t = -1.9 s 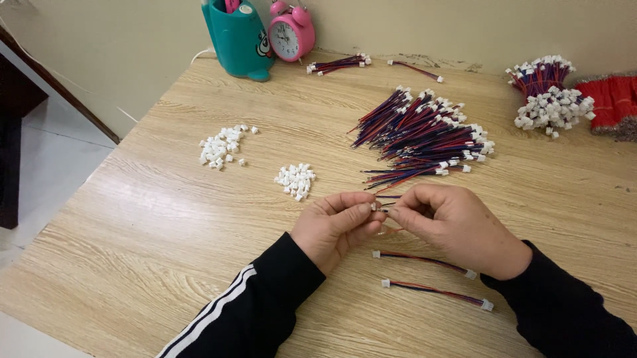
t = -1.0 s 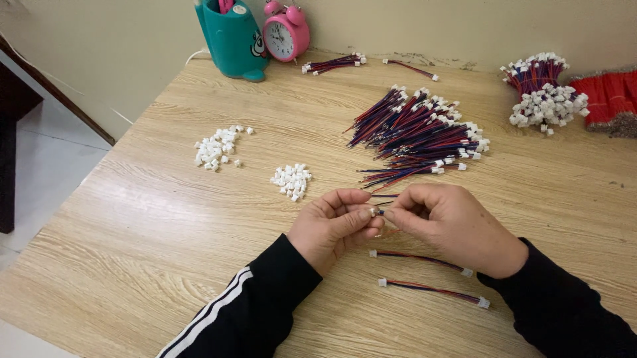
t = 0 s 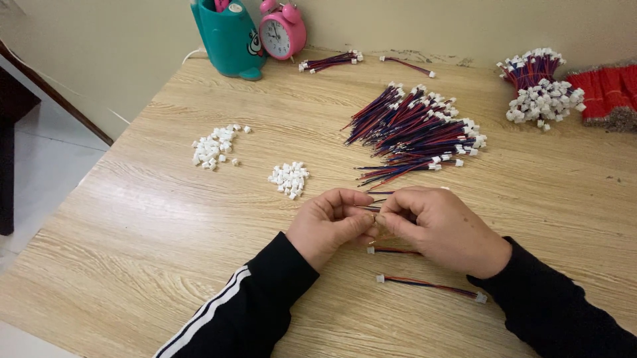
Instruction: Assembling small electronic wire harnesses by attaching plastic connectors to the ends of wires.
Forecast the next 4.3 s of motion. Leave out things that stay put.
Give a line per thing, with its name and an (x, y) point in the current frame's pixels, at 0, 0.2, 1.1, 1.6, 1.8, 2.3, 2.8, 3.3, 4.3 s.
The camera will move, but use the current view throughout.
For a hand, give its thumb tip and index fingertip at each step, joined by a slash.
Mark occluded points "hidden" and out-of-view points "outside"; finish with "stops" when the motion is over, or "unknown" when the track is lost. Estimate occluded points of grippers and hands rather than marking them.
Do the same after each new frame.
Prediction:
red, blue and black wire harness: (372, 209) (376, 209) (378, 208) (376, 208) (374, 209) (371, 206) (377, 208) (412, 253) (412, 253)
small white plastic connector: (370, 208) (370, 208) (365, 207) (365, 208) (365, 208) (365, 206) (366, 209) (379, 237) (379, 237)
left hand: (372, 220)/(369, 203) (366, 211)/(363, 193) (361, 209)/(361, 194) (362, 210)/(362, 195) (363, 211)/(362, 196) (363, 209)/(366, 199) (363, 210)/(366, 203) (356, 217)/(358, 209) (353, 208)/(355, 214)
right hand: (380, 218)/(383, 225) (380, 209)/(375, 211) (386, 209)/(393, 215) (385, 212)/(390, 216) (382, 213)/(387, 218) (379, 210)/(383, 215) (387, 208)/(384, 210) (389, 216)/(393, 208) (401, 211)/(402, 202)

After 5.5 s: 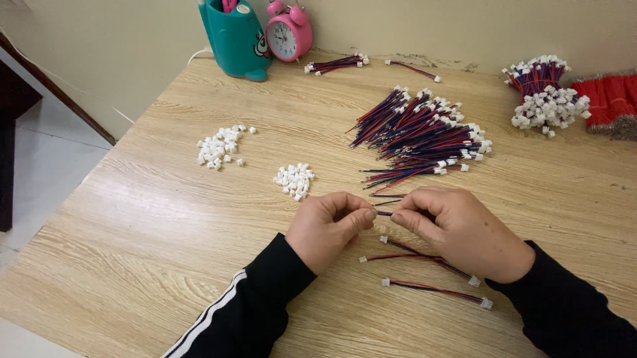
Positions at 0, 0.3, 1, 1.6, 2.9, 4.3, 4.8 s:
left hand: (372, 213)/(371, 218) (370, 205)/(371, 215) (368, 203)/(368, 210) (369, 213)/(372, 217) (304, 194)/(297, 199) (374, 217)/(376, 219) (373, 216)/(374, 220)
right hand: (393, 217)/(399, 224) (393, 207)/(395, 215) (391, 206)/(392, 216) (390, 216)/(391, 225) (388, 224)/(392, 237) (391, 224)/(390, 229) (390, 228)/(387, 230)

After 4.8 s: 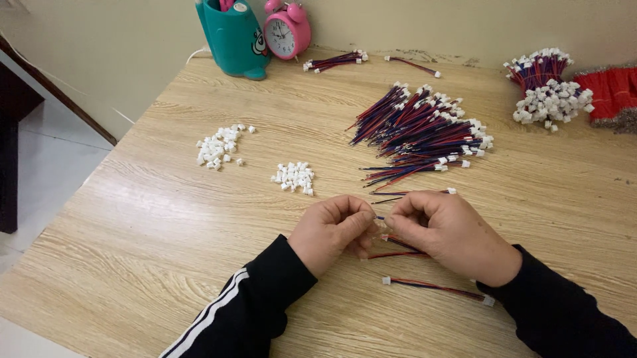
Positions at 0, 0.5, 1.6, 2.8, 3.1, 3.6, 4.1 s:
left hand: (372, 214)/(374, 218) (363, 209)/(372, 209) (369, 219)/(373, 204) (371, 215)/(375, 211) stops

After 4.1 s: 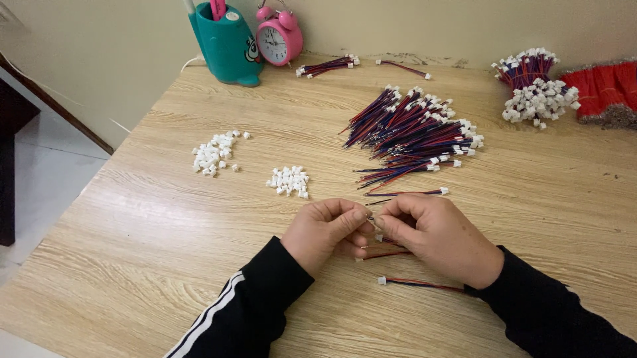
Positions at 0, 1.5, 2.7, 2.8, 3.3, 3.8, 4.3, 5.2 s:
red, blue and black wire harness: (375, 222) (374, 216) (376, 204) (376, 205) (383, 202) stops
small white plastic connector: (370, 219) (369, 214) (359, 205) (360, 206) hidden hidden hidden (372, 198)
left hand: (364, 210)/(368, 215) (363, 212)/(368, 216) (357, 201)/(360, 209) (357, 201)/(360, 208) (366, 191)/(362, 194) (367, 184)/(367, 187) (364, 186)/(362, 192) (366, 196)/(363, 183)
right hand: (379, 222)/(378, 227) (381, 219)/(378, 222) (377, 207)/(384, 200) (378, 208)/(382, 202) (392, 196)/(386, 203) (394, 194)/(390, 190) (386, 191)/(403, 200) (392, 203)/(394, 206)

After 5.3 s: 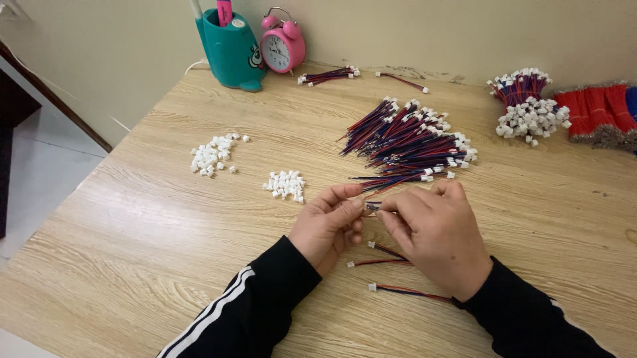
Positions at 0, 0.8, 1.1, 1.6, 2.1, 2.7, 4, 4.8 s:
small white plastic connector: (365, 206) (368, 207) (371, 209) (375, 216) (372, 206) (372, 213) (373, 215) hidden
left hand: (360, 202)/(359, 191) (366, 203)/(364, 194) (365, 207)/(365, 194) (369, 210)/(366, 195) (370, 203)/(372, 195) (368, 205)/(374, 209) (369, 210)/(375, 216) (356, 193)/(364, 196)
right hand: (384, 211)/(388, 215) (379, 212)/(383, 214) (374, 215)/(378, 219) (382, 220)/(385, 223) (382, 216)/(383, 219) (380, 223)/(382, 225) (379, 222)/(383, 222) (388, 213)/(378, 207)

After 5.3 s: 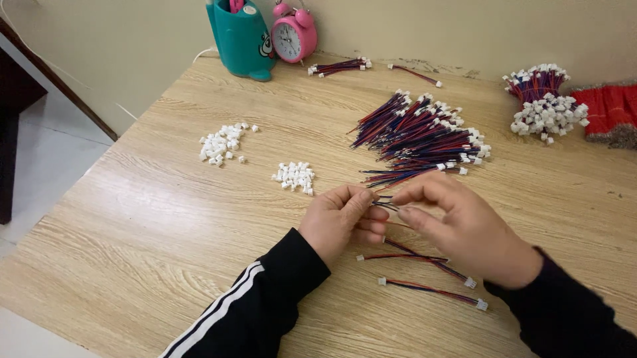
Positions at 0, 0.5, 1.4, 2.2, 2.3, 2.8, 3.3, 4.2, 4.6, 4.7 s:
red, blue and black wire harness: (390, 207) (383, 199) (395, 194) (392, 200) (391, 200) (394, 202) (425, 244) (419, 257) stops
red, blue and black wire harness: hidden hidden hidden hidden hidden hidden (410, 198) (408, 217) (407, 203) (409, 197)
small white plastic connector: hidden (367, 199) (376, 200) (380, 203) (380, 204) (384, 201) hidden hidden (370, 251) (370, 251)
left hand: (369, 194)/(372, 200) (363, 190)/(368, 201) (368, 195)/(377, 194) (372, 198)/(381, 199) (373, 199)/(382, 199) (376, 200)/(382, 200) (402, 243)/(404, 223) (404, 230)/(411, 221) (373, 207)/(375, 214) (367, 204)/(368, 212)
right hand: (402, 214)/(394, 203) (377, 219)/(373, 208) (393, 202)/(398, 207) (397, 200)/(405, 211) (396, 202)/(403, 211) (397, 210)/(403, 209) (446, 200)/(447, 191) (410, 221)/(408, 214) (437, 210)/(439, 204) (449, 202)/(448, 196)

